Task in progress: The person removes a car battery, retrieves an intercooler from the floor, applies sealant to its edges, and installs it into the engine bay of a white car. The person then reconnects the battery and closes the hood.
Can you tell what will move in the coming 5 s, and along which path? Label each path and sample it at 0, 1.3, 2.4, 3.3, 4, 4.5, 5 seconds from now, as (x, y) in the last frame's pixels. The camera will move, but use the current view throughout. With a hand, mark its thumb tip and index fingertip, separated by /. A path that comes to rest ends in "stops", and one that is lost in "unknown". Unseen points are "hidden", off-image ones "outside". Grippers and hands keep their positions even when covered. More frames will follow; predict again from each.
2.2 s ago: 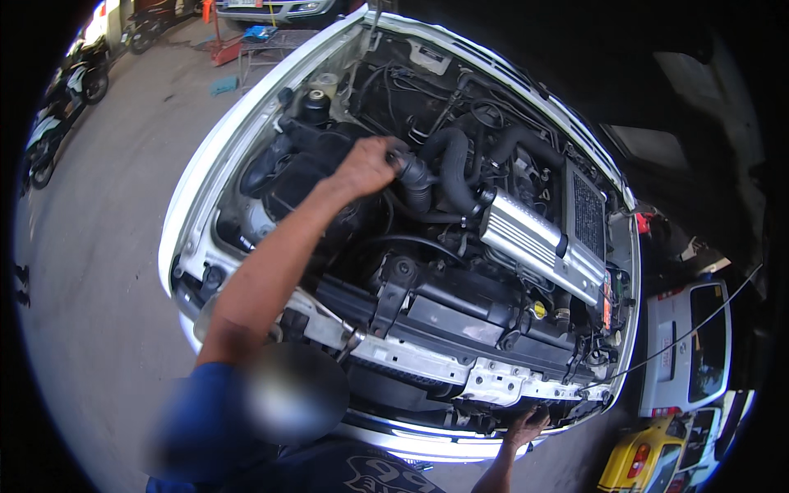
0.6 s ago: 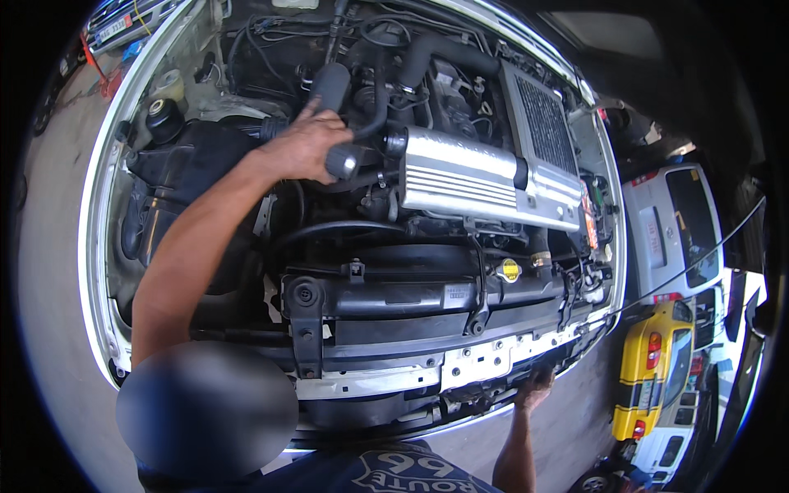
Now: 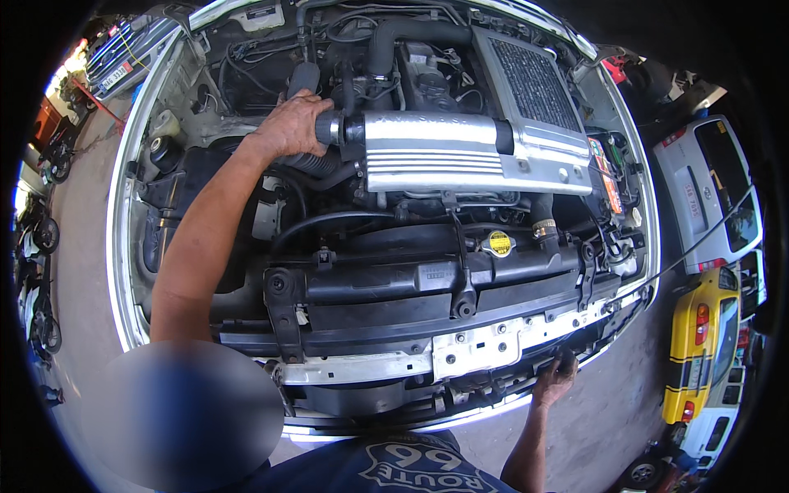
curved black rubber intercooler hose: (308, 105) (301, 115) (306, 111) (319, 82) stops
left hand: (318, 153)/(329, 106) (302, 95)/(308, 99) (304, 92)/(310, 97) (382, 80)/(349, 60) (372, 82)/(345, 64) (395, 53)/(354, 44) (391, 51)/(359, 44)
right hand: (562, 353)/(565, 349) (426, 109)/(430, 111) (408, 109)/(415, 115) (419, 105)/(427, 104) (414, 106)/(419, 104) (392, 119)/(410, 109) (380, 131)/(402, 114)

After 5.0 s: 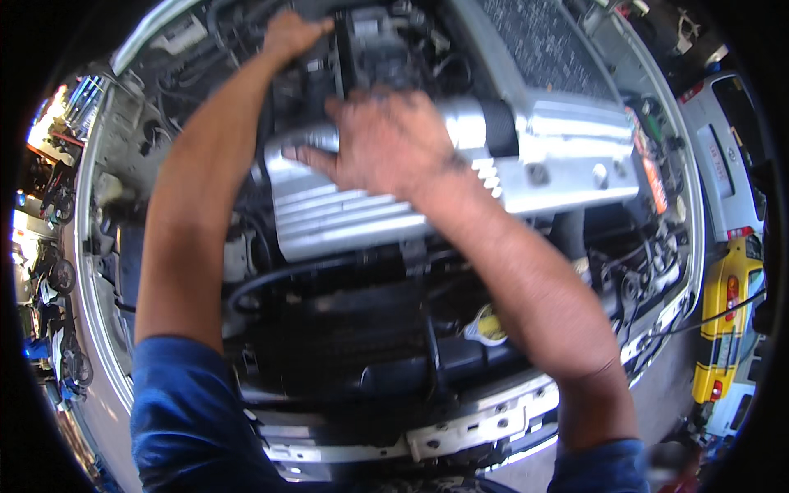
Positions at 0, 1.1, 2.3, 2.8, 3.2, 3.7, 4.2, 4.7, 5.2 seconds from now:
left hand: (335, 27)/(297, 29) (326, 64)/(293, 40) (330, 21)/(309, 25) (335, 19)/(310, 25) (327, 14)/(311, 18) (331, 15)/(323, 13) (336, 9)/(329, 14) (331, 7)/(326, 11) (305, 89)/(286, 56)
right hand: (297, 158)/(340, 115) (305, 148)/(352, 122) (304, 150)/(349, 120) (297, 146)/(348, 110) (303, 153)/(352, 120) (312, 49)/(315, 40) (336, 56)/(334, 50) (305, 56)/(306, 47) (338, 17)/(348, 5)

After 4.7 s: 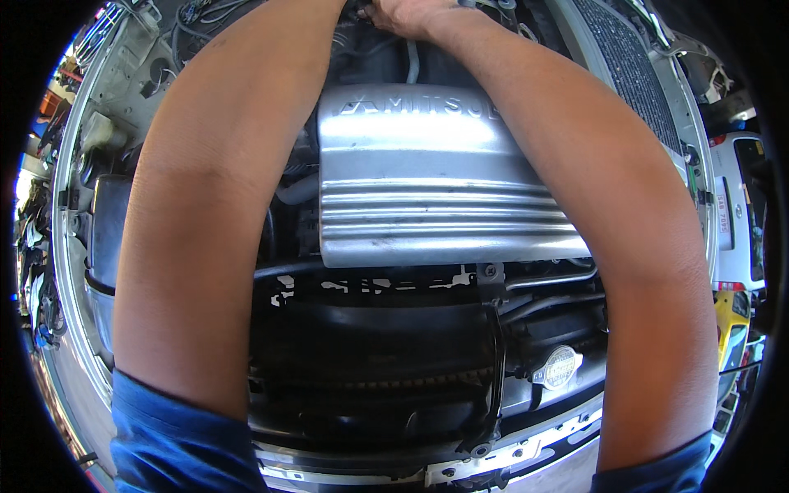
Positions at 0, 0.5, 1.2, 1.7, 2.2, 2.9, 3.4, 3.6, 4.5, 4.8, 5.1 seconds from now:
handful of small metal bolts: hidden hidden hidden hidden hidden (182, 451) (182, 451) (182, 451) (193, 439) stops
left hand: outside (357, 45)/(338, 5) (344, 19)/(344, 1) outside (66, 331)/(48, 255) (409, 487)/(384, 478) (400, 487)/(384, 477) outside/(407, 487) (207, 475)/(204, 469) (193, 440)/(185, 425) (193, 440)/(187, 425)
right hand: (368, 7)/outside outside outside (671, 346)/(680, 322) (518, 456)/(525, 441) (503, 456)/(517, 445) (504, 459)/(518, 443) (519, 459)/(528, 436) (548, 434)/(553, 418) stops

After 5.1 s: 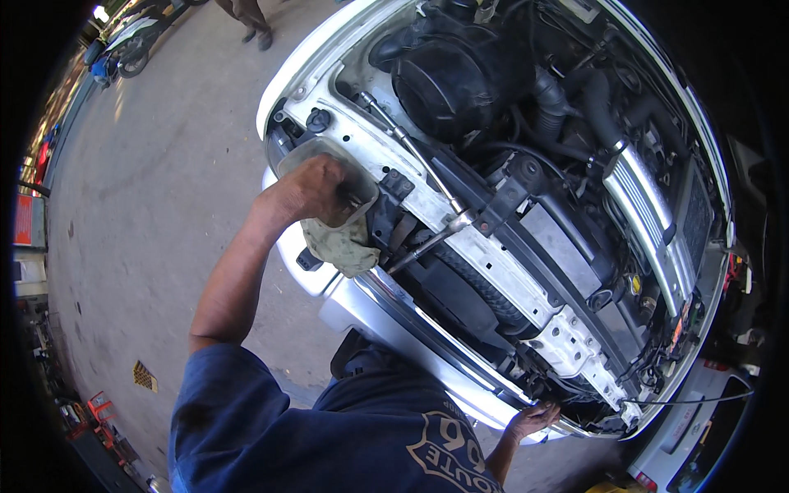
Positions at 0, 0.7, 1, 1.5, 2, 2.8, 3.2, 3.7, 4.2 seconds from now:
handful of small metal bolts: (350, 197) (336, 191) (372, 377) hidden hidden (519, 408) (519, 411) (511, 397) (486, 408)
left hand: (342, 195)/(351, 181) (327, 218)/(343, 192) (375, 390)/(396, 386) (379, 384)/(390, 382) (410, 400)/(417, 396) (528, 401)/(528, 401) (526, 404)/(529, 411) (507, 404)/(512, 396) (496, 405)/(504, 389)
right hand: (548, 404)/(549, 402) (545, 366)/(549, 362) (347, 203)/(349, 195) (321, 180)/(323, 170) (506, 356)/(517, 341) (531, 431)/(536, 426) (523, 426)/(529, 419) (534, 416)/(532, 411) (492, 427)/(505, 414)

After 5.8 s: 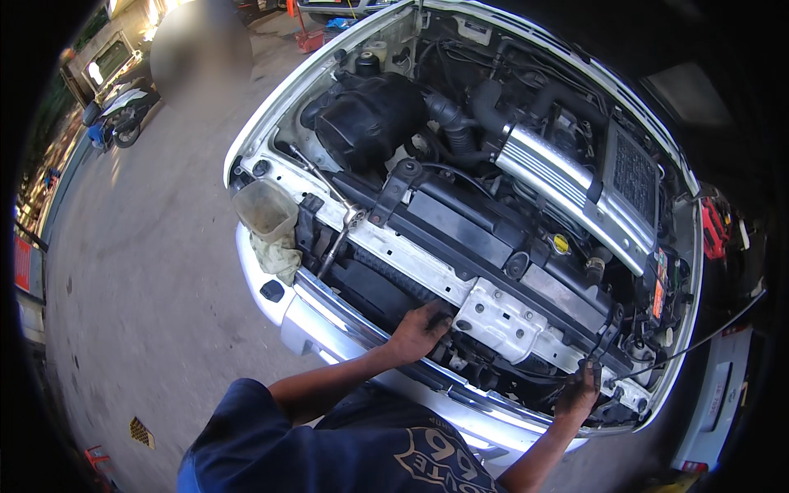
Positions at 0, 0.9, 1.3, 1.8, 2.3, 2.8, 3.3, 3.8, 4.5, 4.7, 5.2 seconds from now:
single metal bolt: hidden (614, 382) (636, 367) (537, 275) (536, 255) (510, 207) (526, 272) (519, 264) (516, 263) (518, 257) (519, 263)
left hand: (449, 322)/(448, 316) (434, 336)/(438, 327) (438, 344)/(440, 333) (444, 352)/(448, 339) (492, 164)/(482, 165) (505, 136)/(484, 147) (509, 180)/(483, 167) (514, 185)/(483, 169) (520, 186)/(494, 170) stops
right hand: (590, 363)/(592, 357) (605, 386)/(610, 384) (635, 377)/(639, 374) (530, 295)/(540, 288) (527, 277)/(542, 272) (506, 227)/(516, 218) (519, 296)/(527, 287) (520, 283)/(522, 274) (520, 277)/(531, 279) (520, 278)/(530, 269) (523, 274)/(537, 276)

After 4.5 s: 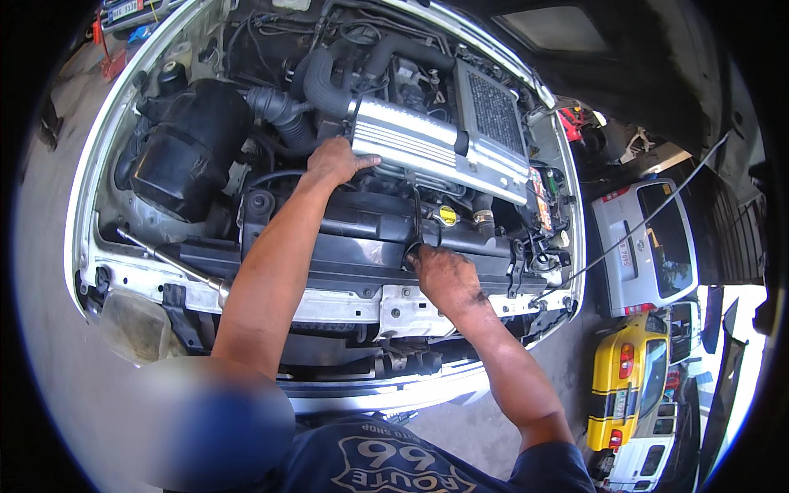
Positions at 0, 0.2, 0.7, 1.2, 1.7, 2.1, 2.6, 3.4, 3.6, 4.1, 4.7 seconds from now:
left hand: (379, 163)/(342, 152) (380, 160)/(340, 150) (380, 158)/(342, 150) (378, 156)/(341, 149) (364, 155)/(331, 146) (356, 151)/(323, 141) (402, 279)/(420, 275) (458, 338)/(466, 342) (456, 334)/(461, 345) (456, 332)/(457, 335) (469, 326)/(469, 334)
right hand: (418, 263)/(428, 258) (419, 265)/(424, 249) (420, 259)/(433, 253) (419, 258)/(427, 254) (513, 309)/(509, 298) (516, 314)/(510, 309) (437, 326)/(438, 309) (546, 265)/(549, 262) (538, 260)/(541, 256) (540, 263)/(545, 259) (544, 255)/(548, 249)

